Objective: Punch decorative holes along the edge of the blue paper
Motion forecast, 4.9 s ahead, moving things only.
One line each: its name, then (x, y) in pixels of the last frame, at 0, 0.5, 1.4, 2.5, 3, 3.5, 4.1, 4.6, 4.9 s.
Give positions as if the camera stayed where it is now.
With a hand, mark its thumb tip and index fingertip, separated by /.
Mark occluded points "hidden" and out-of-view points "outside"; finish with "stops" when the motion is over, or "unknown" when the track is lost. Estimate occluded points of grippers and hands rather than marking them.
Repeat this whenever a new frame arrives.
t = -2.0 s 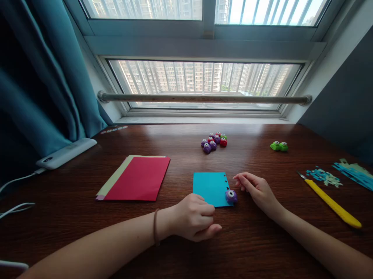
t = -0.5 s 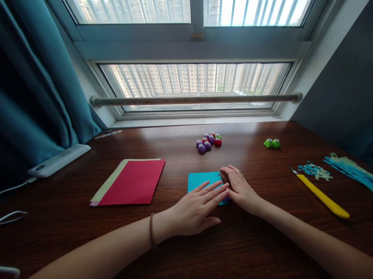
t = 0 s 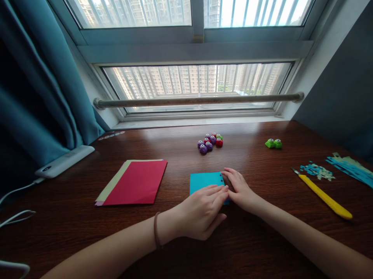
purple craft punch: (227, 198) (226, 195) (264, 150) stops
left hand: (225, 217)/(232, 195) (222, 213)/(224, 186) (217, 208)/(218, 188) stops
right hand: (226, 188)/(220, 175) (226, 186)/(223, 176) (260, 152)/(264, 147) (226, 195)/(228, 194) (227, 191)/(230, 193) (297, 150)/(299, 148) (302, 147)/(302, 145) (218, 150)/(217, 137) (216, 154)/(216, 140)

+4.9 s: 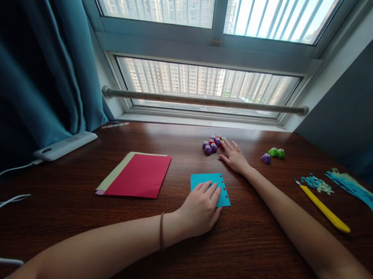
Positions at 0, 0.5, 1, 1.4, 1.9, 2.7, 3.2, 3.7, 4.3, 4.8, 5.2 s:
blue paper square: (209, 190) (209, 190) (211, 193) (205, 201) (207, 201) (209, 197) (214, 195) (212, 195) (214, 201) (216, 201) (218, 205)
red craft punch: (223, 144) (226, 149) (226, 149) (226, 150) (227, 150) (236, 181) (237, 181) (234, 183) (232, 185) stops
left hand: (222, 208)/(223, 190) (222, 209)/(222, 191) (223, 210)/(222, 190) (214, 198)/(217, 190) (214, 203)/(211, 179) (212, 183)/(209, 181) (213, 179)/(210, 181) (213, 181)/(210, 182) (215, 186)/(212, 188) (213, 186)/(205, 192) (213, 190)/(203, 196)
right hand: (221, 156)/(222, 142) (225, 153)/(230, 138) (226, 153)/(229, 140) (226, 154)/(227, 141) (228, 153)/(225, 142) (235, 184)/(239, 171) (236, 185)/(239, 172) (233, 188)/(236, 174) (233, 190)/(235, 176) stops

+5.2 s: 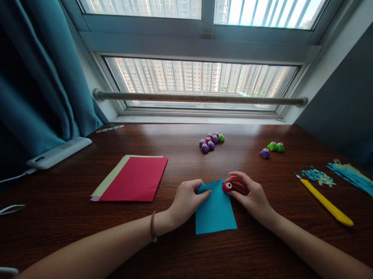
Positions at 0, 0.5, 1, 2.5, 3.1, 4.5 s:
blue paper square: (214, 206) (216, 209) (215, 208) (214, 209) (213, 209) (223, 207)
red craft punch: (227, 187) (226, 188) (227, 189) hidden (227, 191) (250, 159)
left hand: (210, 190)/(200, 197) (210, 193)/(203, 197) (208, 190)/(204, 168) (216, 210)/(233, 190) (214, 205)/(230, 186) (214, 186)/(212, 190)
right hand: (229, 191)/(230, 176) (229, 192)/(228, 177) (230, 196)/(227, 179) (235, 199)/(227, 201) (235, 195)/(227, 187) (251, 164)/(255, 157)

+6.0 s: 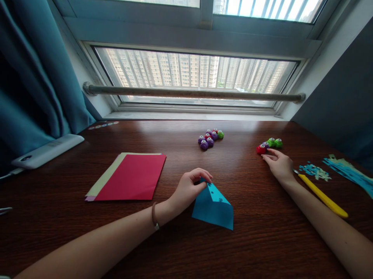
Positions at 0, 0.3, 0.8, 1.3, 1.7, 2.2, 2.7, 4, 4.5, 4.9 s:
blue paper square: (213, 205) (215, 203) (209, 208) (209, 206) (209, 208) (209, 209) (207, 215) (213, 204) stops
left hand: (208, 183)/(212, 185) (211, 182)/(215, 182) (210, 182)/(215, 182) (209, 181)/(213, 175) (219, 204)/(225, 194) (219, 206)/(219, 212) (220, 213)/(222, 216) (216, 195)/(219, 188) stops
right hand: (262, 155)/(265, 149) (234, 179)/(231, 177) (228, 195)/(224, 186) (229, 193)/(224, 180) (227, 196)/(224, 184) (224, 204)/(222, 188) (229, 189)/(230, 182) (315, 154)/(316, 154) (333, 152)/(335, 152) (250, 154)/(245, 152)

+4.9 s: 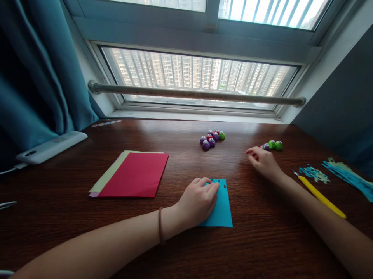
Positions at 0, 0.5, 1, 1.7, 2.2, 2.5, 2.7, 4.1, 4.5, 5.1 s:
blue paper square: (215, 203) (213, 203) (213, 193) (212, 194) (213, 193) (213, 194) (212, 194) (214, 194) stops
purple craft punch: (212, 143) (212, 143) (210, 143) (219, 147) (224, 143) (234, 141) (235, 165) (232, 177) (232, 178) (231, 180)
left hand: (217, 195)/(220, 188) (216, 195)/(220, 188) (217, 196)/(220, 185) (216, 197)/(220, 184) (216, 197)/(208, 169) (218, 197)/(210, 169) (216, 195)/(212, 172) stops
right hand: (251, 155)/(246, 153) (216, 152)/(213, 138) (214, 154)/(212, 140) (220, 150)/(219, 137) (224, 145)/(225, 134) (232, 144)/(238, 137) (233, 166)/(238, 159) (231, 182)/(233, 172) (232, 184)/(233, 173) (232, 184)/(231, 175)

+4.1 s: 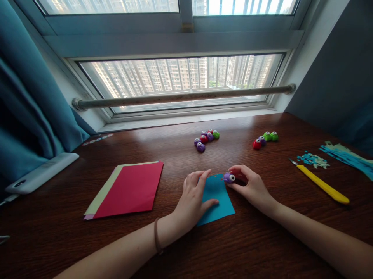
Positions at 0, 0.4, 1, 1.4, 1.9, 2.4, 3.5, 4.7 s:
purple craft punch: (229, 178) (228, 180) (227, 181) (228, 182) (225, 185) (224, 185) (225, 183) (225, 186)
left hand: (214, 200)/(212, 172) (215, 200)/(212, 172) (216, 199)/(210, 173) (215, 197)/(209, 173) (215, 197)/(209, 174) (219, 202)/(214, 179) (218, 203)/(215, 179) (224, 209)/(224, 179)
right hand: (229, 183)/(229, 173) (229, 185)/(229, 173) (230, 185)/(227, 176) (229, 186)/(226, 175) (228, 188)/(223, 172) (228, 188)/(224, 172) (227, 186)/(225, 173) (233, 193)/(221, 176)

